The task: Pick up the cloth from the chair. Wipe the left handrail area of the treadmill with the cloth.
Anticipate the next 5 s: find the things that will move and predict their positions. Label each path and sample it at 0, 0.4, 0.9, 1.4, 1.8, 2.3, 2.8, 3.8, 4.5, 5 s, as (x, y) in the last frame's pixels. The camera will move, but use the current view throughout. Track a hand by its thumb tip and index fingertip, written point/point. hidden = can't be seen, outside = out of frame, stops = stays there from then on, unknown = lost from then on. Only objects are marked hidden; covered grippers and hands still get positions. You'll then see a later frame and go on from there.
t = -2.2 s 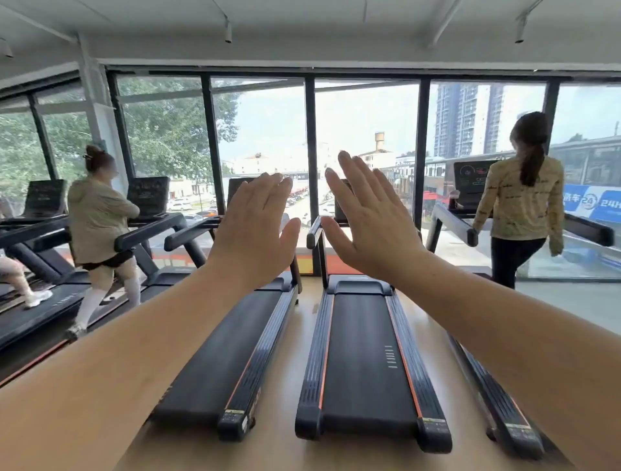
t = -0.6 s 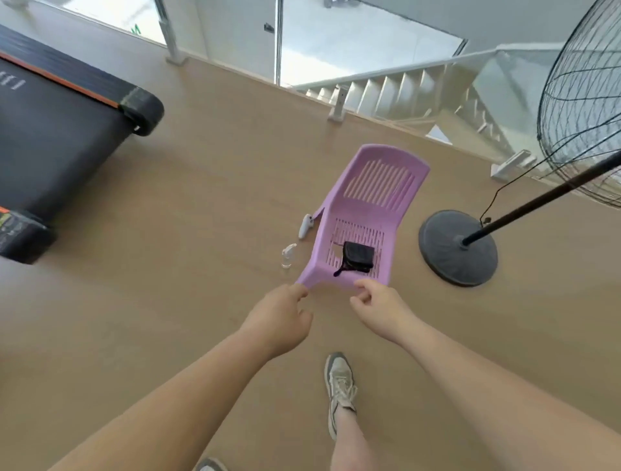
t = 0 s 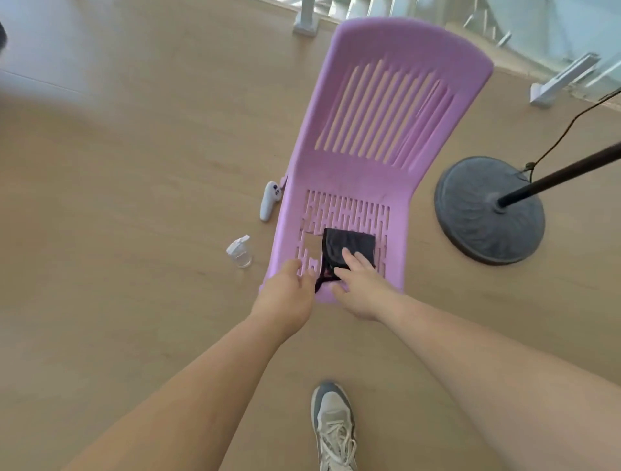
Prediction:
maroon and dark gray cloth: (348, 250) (328, 259) hidden hidden hidden hidden hidden hidden hidden hidden
left hand: (308, 269)/(300, 262) (280, 294)/(274, 280) unknown
right hand: (335, 283)/(337, 275) (345, 255)/(348, 275) unknown

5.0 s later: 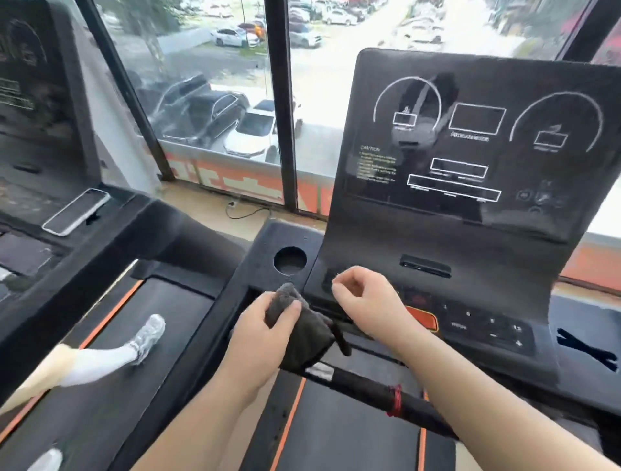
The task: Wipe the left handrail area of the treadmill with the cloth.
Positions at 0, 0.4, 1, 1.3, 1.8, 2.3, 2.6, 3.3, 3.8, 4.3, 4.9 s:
maroon and dark gray cloth: (304, 332) (266, 231) (296, 228) (299, 230) (298, 228) (290, 224) (289, 236) (288, 230) (287, 240) (291, 250) (301, 254)
left hand: (296, 302)/(302, 307) (268, 222)/(275, 212) (298, 236)/(302, 219) (303, 255)/(312, 236) (300, 233)/(304, 217) (300, 236)/(297, 219) (287, 228)/(288, 213) (292, 243)/(297, 226) (288, 234)/(289, 219) (288, 264)/(295, 259) (300, 254)/(298, 260)
right hand: (337, 285)/(334, 287) (316, 253)/(317, 236) (322, 249)/(327, 225) (323, 254)/(333, 230) stops

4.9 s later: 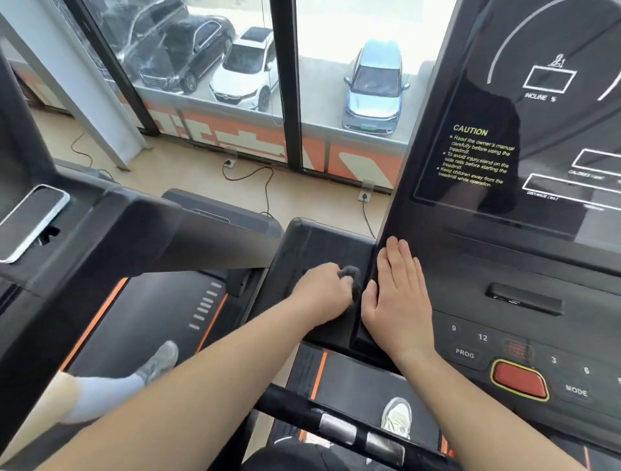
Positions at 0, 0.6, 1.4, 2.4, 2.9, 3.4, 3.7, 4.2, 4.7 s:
maroon and dark gray cloth: (345, 277) (319, 251) (332, 240) (335, 249) (331, 274) (293, 290) (291, 291) (330, 322) (314, 296)
left hand: (346, 280)/(341, 284) (332, 273)/(327, 249) (360, 264)/(366, 233) (344, 259)/(344, 230) (336, 284)/(336, 269) (309, 327)/(297, 298) (305, 323)/(294, 291) (352, 364)/(338, 327) (322, 326)/(315, 291)
right hand: (377, 283)/(389, 251) (378, 282)/(388, 252) (379, 282)/(388, 252) (379, 282)/(387, 250) (379, 305)/(387, 275) (379, 304)/(386, 274) (376, 305)/(387, 275) (376, 306)/(389, 275) (371, 302)/(386, 275)

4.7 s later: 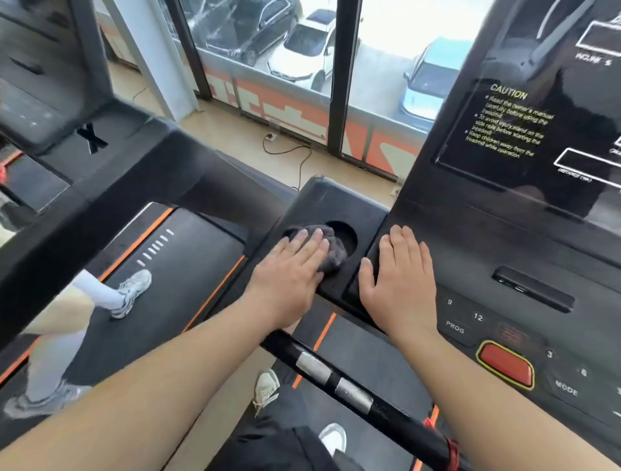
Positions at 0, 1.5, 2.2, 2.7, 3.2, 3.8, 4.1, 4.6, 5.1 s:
maroon and dark gray cloth: (318, 246) (319, 216) (338, 184) (330, 217) (284, 228) (317, 184) (304, 197) (303, 207) (305, 164)
left hand: (320, 273)/(321, 243) (321, 224)/(315, 200) (348, 193)/(351, 171) (320, 217)/(326, 196) (293, 246)/(287, 217) (323, 196)/(324, 173) (317, 219)/(320, 203) (292, 195)/(282, 192) (318, 225)/(311, 212)
right hand: (372, 260)/(393, 239) (366, 256)/(391, 242) (374, 252)/(396, 228) (367, 253)/(382, 230) (347, 254)/(357, 234) (344, 251)/(365, 226) (344, 250)/(362, 228) (345, 251)/(361, 235) (346, 248)/(361, 226)

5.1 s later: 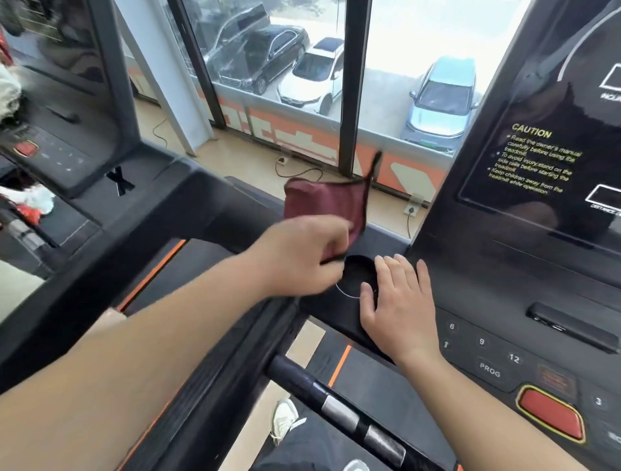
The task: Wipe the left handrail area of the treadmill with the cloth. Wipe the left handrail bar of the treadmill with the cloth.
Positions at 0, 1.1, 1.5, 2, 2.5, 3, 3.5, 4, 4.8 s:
maroon and dark gray cloth: (327, 208) (340, 244) (352, 232) (336, 252) (304, 284) (335, 239) (321, 261) (299, 299) (258, 355)
left hand: (343, 268)/(334, 254) (366, 270)/(363, 235) (386, 247)/(384, 220) (368, 292)/(372, 268) (316, 309)/(311, 281) (340, 257)/(335, 229) (323, 279)/(319, 249) (301, 325)/(297, 284) outside/(134, 460)
right hand: (369, 285)/(382, 260) (407, 290)/(423, 258) (384, 282)/(419, 258) (397, 285)/(419, 258) (392, 288)/(415, 265) (382, 289)/(401, 270) (381, 290)/(399, 267) (341, 306)/(339, 281) (212, 415)/(211, 372)

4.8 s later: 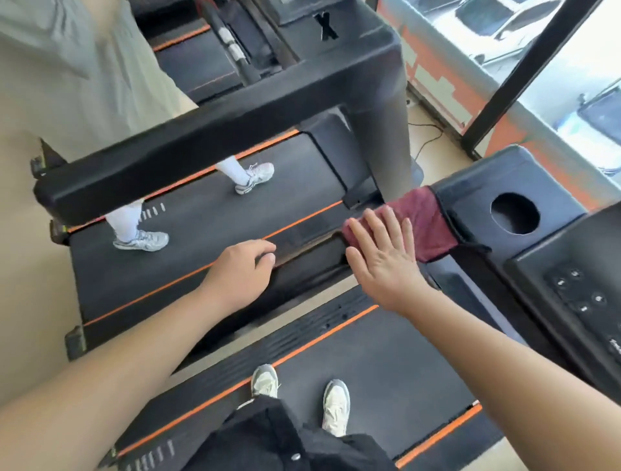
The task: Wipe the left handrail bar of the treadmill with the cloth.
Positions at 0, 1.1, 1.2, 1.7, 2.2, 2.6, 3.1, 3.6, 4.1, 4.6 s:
maroon and dark gray cloth: (408, 225) (362, 244) (366, 239) (351, 249) (334, 257) (312, 268) (297, 273) (262, 293) (207, 313) (184, 326)
left hand: (267, 254)/(275, 249) (275, 314)/(252, 284) (277, 314)/(253, 281) (278, 314)/(252, 281) (276, 312)/(253, 276) (187, 364)/(168, 301) (164, 381)/(156, 318) (120, 396)/(120, 337) (89, 404)/(89, 344) (92, 359)/(115, 319)
right hand: (353, 247)/(351, 222) (319, 275)/(313, 250) (340, 260)/(332, 237) (314, 281)/(305, 255) (287, 286)/(282, 264) (254, 282)/(261, 272) (248, 286)/(252, 276) (206, 304)/(219, 295) (170, 313)/(186, 314) (168, 336)/(172, 313)

